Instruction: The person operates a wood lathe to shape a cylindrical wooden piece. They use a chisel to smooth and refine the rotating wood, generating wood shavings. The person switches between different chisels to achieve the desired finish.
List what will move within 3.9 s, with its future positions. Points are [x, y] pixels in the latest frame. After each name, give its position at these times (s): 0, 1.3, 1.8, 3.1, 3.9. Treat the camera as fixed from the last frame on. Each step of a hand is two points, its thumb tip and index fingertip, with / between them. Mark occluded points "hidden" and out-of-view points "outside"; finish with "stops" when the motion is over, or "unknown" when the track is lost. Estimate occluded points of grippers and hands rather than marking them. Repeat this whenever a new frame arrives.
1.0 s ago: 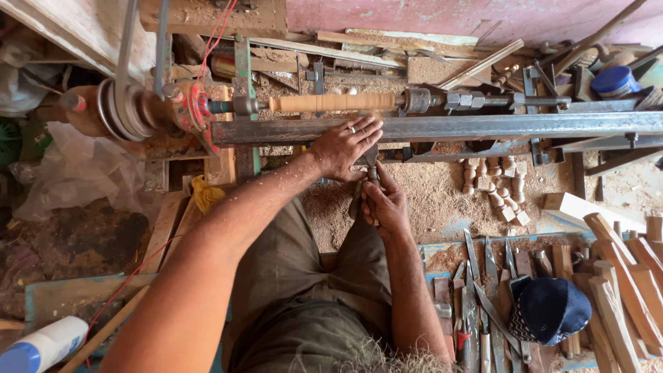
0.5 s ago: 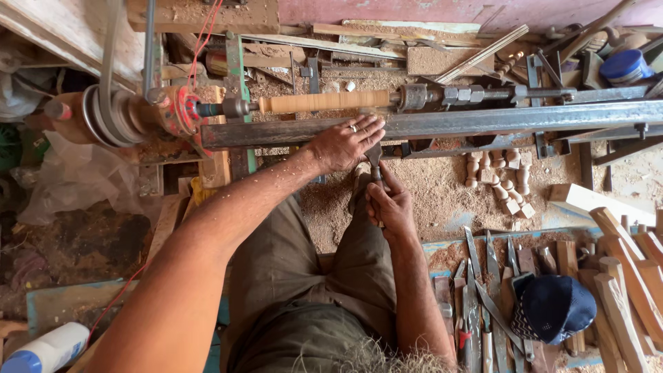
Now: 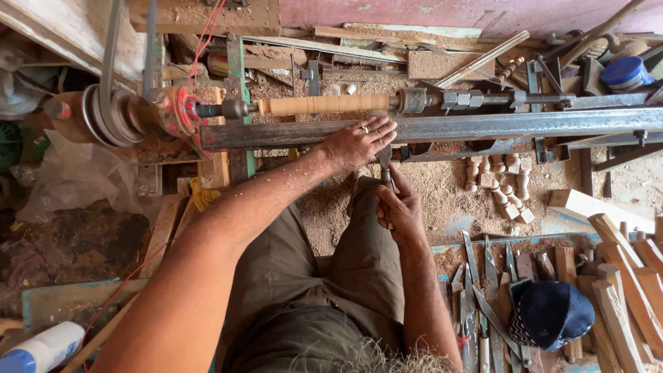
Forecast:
wide flat chisel with wooden handle: [385, 171] [404, 321] stops
left hand: [378, 144]/[397, 131] [353, 153]/[354, 139] [226, 243]/[221, 241] [243, 199]/[249, 198] [278, 214]/[281, 211]
right hand: [381, 188]/[389, 164] [440, 359]/[437, 354] [420, 335]/[444, 327] outside [426, 358]/[442, 362]

